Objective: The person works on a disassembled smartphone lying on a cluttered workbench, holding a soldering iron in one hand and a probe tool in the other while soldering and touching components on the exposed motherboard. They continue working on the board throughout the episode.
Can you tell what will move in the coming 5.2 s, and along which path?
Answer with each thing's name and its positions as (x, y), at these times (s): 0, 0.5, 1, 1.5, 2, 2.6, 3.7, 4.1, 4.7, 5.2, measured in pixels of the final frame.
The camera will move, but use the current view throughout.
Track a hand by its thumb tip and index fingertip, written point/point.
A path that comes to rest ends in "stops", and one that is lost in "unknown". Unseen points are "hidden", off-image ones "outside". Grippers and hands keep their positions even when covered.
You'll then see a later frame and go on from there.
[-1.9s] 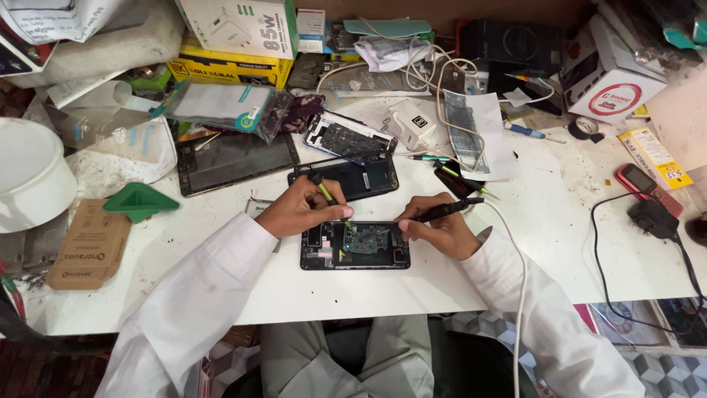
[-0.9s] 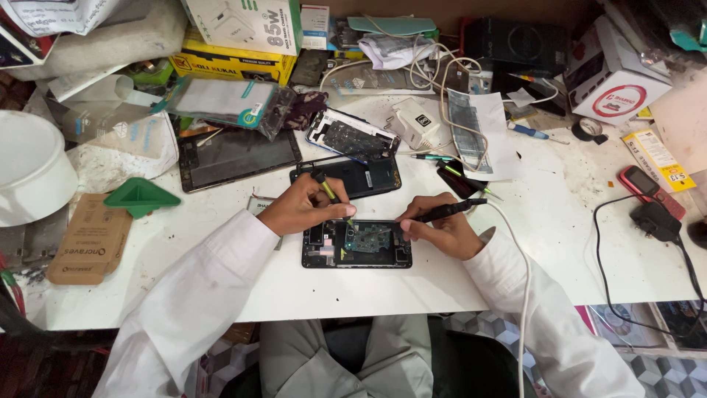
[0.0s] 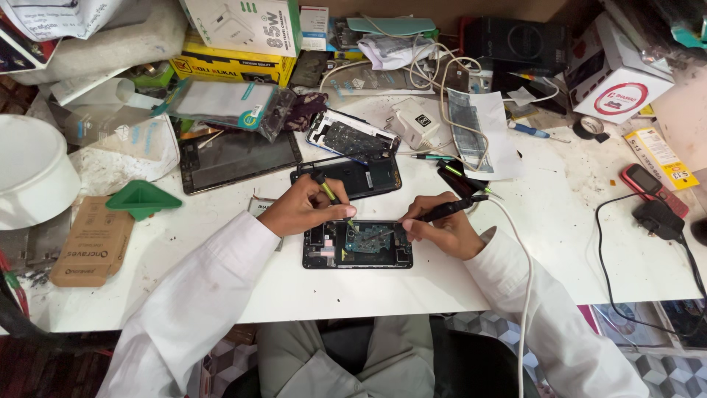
right hand: (408, 225)/(407, 230) (405, 225)/(407, 231) (404, 222)/(413, 232) (413, 221)/(420, 232) (413, 220)/(421, 231) (411, 216)/(420, 228) (412, 216)/(415, 225) (413, 217)/(418, 226) (416, 215)/(422, 225) (417, 216)/(424, 227)

